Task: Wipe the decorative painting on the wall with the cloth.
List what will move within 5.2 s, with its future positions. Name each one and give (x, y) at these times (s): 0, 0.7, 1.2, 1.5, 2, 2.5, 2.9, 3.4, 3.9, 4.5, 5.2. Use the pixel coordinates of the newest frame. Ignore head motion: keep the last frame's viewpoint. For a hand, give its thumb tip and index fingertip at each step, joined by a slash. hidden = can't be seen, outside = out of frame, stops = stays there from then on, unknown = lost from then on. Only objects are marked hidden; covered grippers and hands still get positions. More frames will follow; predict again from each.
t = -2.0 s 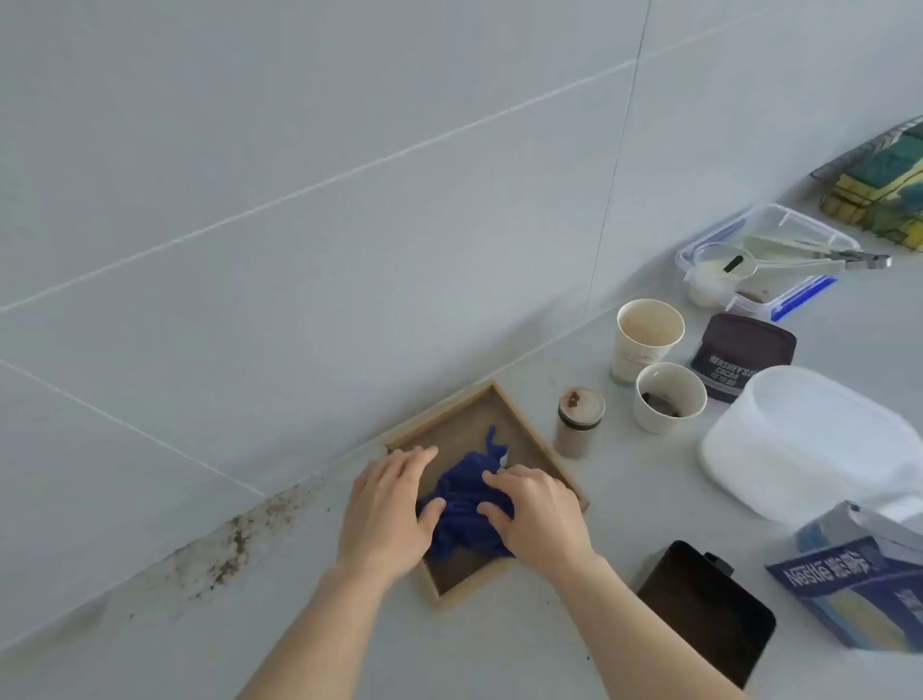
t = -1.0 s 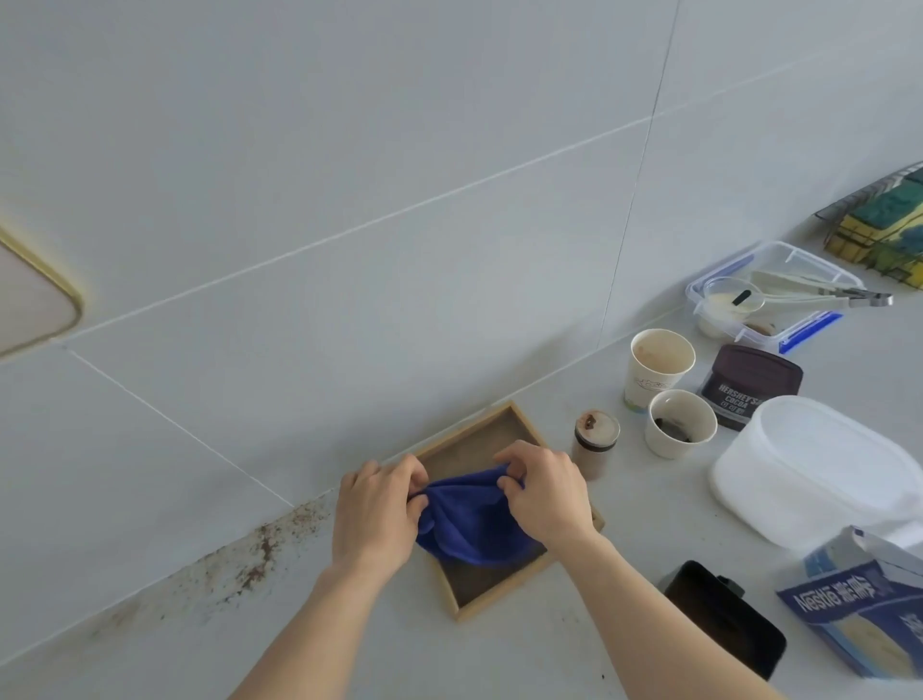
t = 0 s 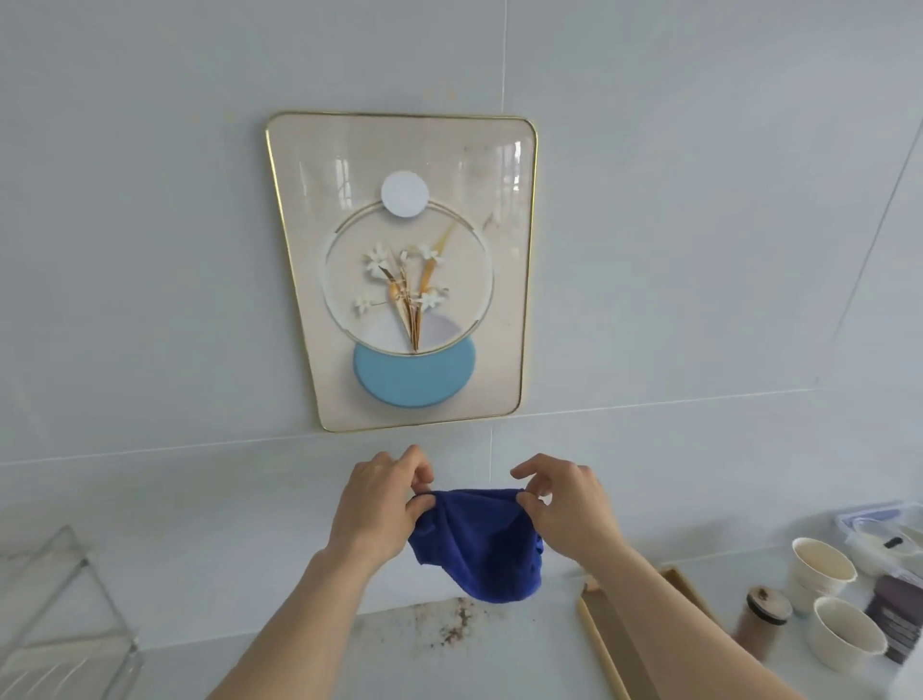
blue cloth: (480, 541) (379, 527) (474, 394) (498, 369) (507, 186) (484, 205) (490, 243) (501, 289) (519, 211) (476, 140) (461, 185)
left hand: (427, 490)/(425, 481) (368, 478)/(396, 430) (444, 353)/(446, 337) (483, 366)/(487, 336) (445, 243)/(426, 200) (443, 239)/(420, 186) (440, 242)/(418, 190) (446, 246)/(421, 191) (446, 246)/(422, 192) (449, 246)/(424, 190) (446, 250)/(415, 196)
right hand: (526, 493)/(513, 476) (404, 454)/(394, 451) (503, 337)/(454, 349) (498, 332)/(478, 342) (486, 209)/(519, 163) (472, 234)/(488, 184) (495, 260)/(491, 229) (522, 315)/(505, 284) (512, 217)/(515, 197) (459, 145)/(485, 104) (461, 194)/(459, 155)

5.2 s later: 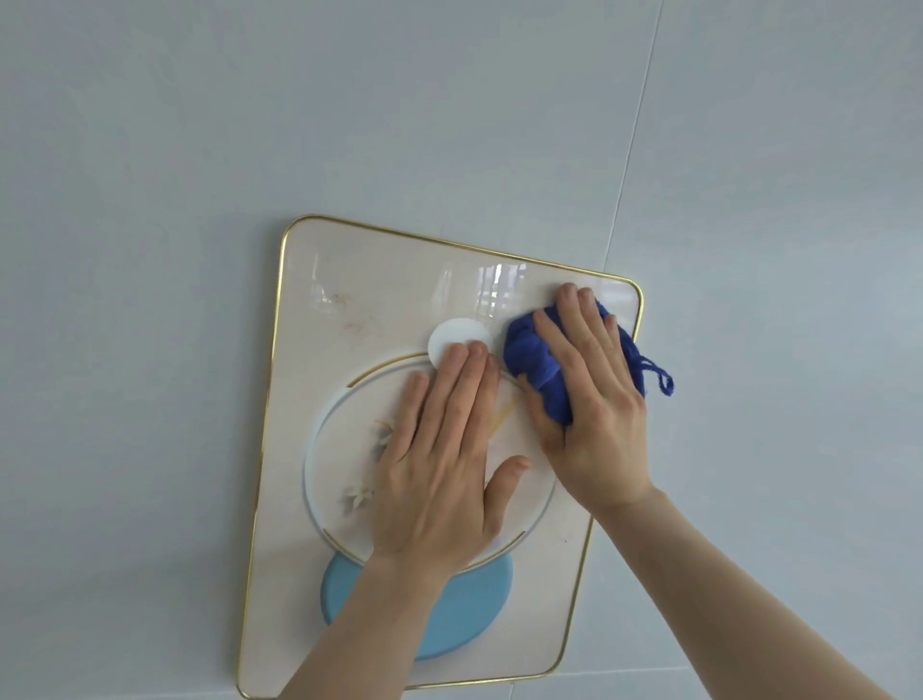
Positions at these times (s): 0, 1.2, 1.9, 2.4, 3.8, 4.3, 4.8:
blue cloth: (551, 357) (589, 515) (392, 296) (328, 299) (409, 451) (454, 527) outside
left hand: (514, 440)/(481, 357) (376, 415)/(355, 326) (309, 361)/(278, 280) (293, 367)/(274, 294) (307, 369)/(269, 288) (296, 378)/(271, 298) (356, 601)/(355, 504)
right hand: (544, 365)/(548, 315) (601, 443)/(606, 493) (374, 279)/(399, 213) (324, 286)/(324, 223) (404, 460)/(366, 416) (464, 538)/(397, 493) outside/(494, 678)

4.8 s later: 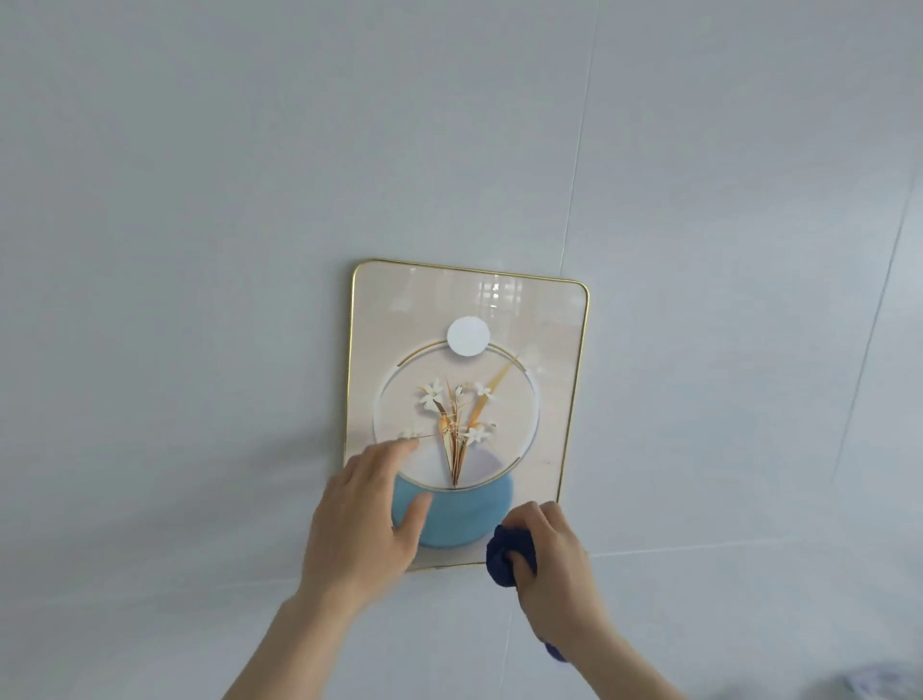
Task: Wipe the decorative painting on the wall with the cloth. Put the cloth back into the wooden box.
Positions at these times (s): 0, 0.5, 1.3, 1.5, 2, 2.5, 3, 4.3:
blue cloth: (508, 559) (543, 624) (576, 436) (554, 437) (544, 507) (582, 649) (581, 674) outside
left hand: (423, 491)/(415, 439) (518, 571)/(532, 556) (518, 458)/(501, 400) (511, 452)/(501, 402) (505, 451)/(496, 404) (520, 466)/(505, 419) (550, 617)/(564, 596) outside
right hand: (526, 562)/(506, 540) (539, 553)/(531, 561) (576, 440)/(576, 406) (564, 449)/(559, 412) (558, 515)/(539, 491) (604, 643)/(584, 629) (583, 618)/(580, 612) outside

